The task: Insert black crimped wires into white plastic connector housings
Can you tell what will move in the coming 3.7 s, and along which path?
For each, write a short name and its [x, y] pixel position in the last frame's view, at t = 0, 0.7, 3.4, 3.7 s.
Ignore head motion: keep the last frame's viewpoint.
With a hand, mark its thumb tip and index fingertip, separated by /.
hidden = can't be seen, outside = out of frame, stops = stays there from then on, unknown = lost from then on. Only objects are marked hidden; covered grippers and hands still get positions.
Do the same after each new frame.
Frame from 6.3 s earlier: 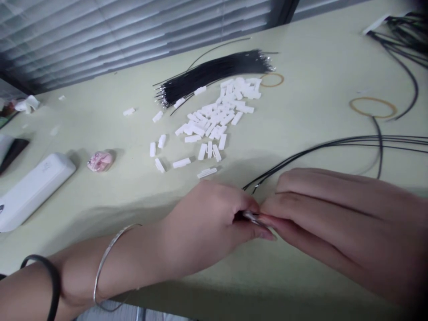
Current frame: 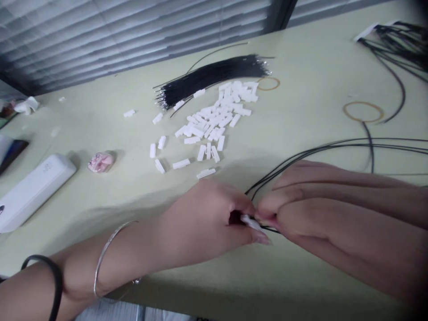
black crimped wire: [257, 218] [278, 213] hidden hidden
left hand: [267, 241]/[245, 241] [264, 239]/[248, 240] [272, 240]/[253, 237] [270, 236]/[252, 236]
right hand: [283, 229]/[276, 239] [287, 207]/[269, 202] [300, 223]/[286, 240] [277, 209]/[280, 236]

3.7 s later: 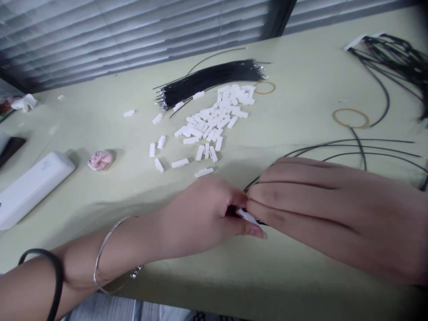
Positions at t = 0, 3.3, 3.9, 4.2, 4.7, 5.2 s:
white connector housing with black wires: [247, 217] hidden [266, 214] [266, 219] [258, 222] [254, 219]
black crimped wire: hidden hidden [417, 153] [394, 164] [353, 191] [348, 221]

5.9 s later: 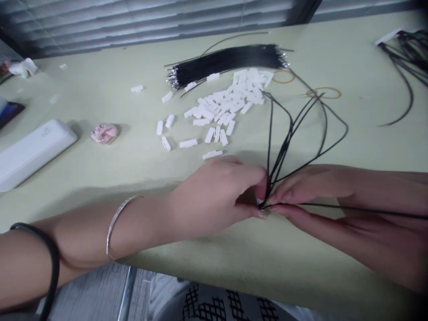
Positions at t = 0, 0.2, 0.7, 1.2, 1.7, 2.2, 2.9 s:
white connector housing with black wires: [261, 204] [263, 199] [257, 199] [254, 202] [251, 201] [254, 201] [255, 205]
black crimped wire: [344, 208] [354, 221] [410, 247] [421, 245] [296, 261] [316, 255] [313, 251]
black crimped wire: [324, 109] [324, 109] [324, 109] [324, 109] [318, 102] [347, 149] [347, 151]
left hand: [264, 211]/[256, 204] [260, 209]/[254, 199] [250, 208]/[256, 199] [248, 207]/[252, 210] [253, 208]/[255, 209] [249, 203]/[253, 208] [254, 204]/[255, 209]
right hand: [294, 208]/[281, 202] [287, 214]/[283, 216] [320, 187]/[305, 196] [312, 142]/[300, 139] [310, 144]/[304, 154] [297, 209]/[286, 208] [298, 199]/[287, 207]

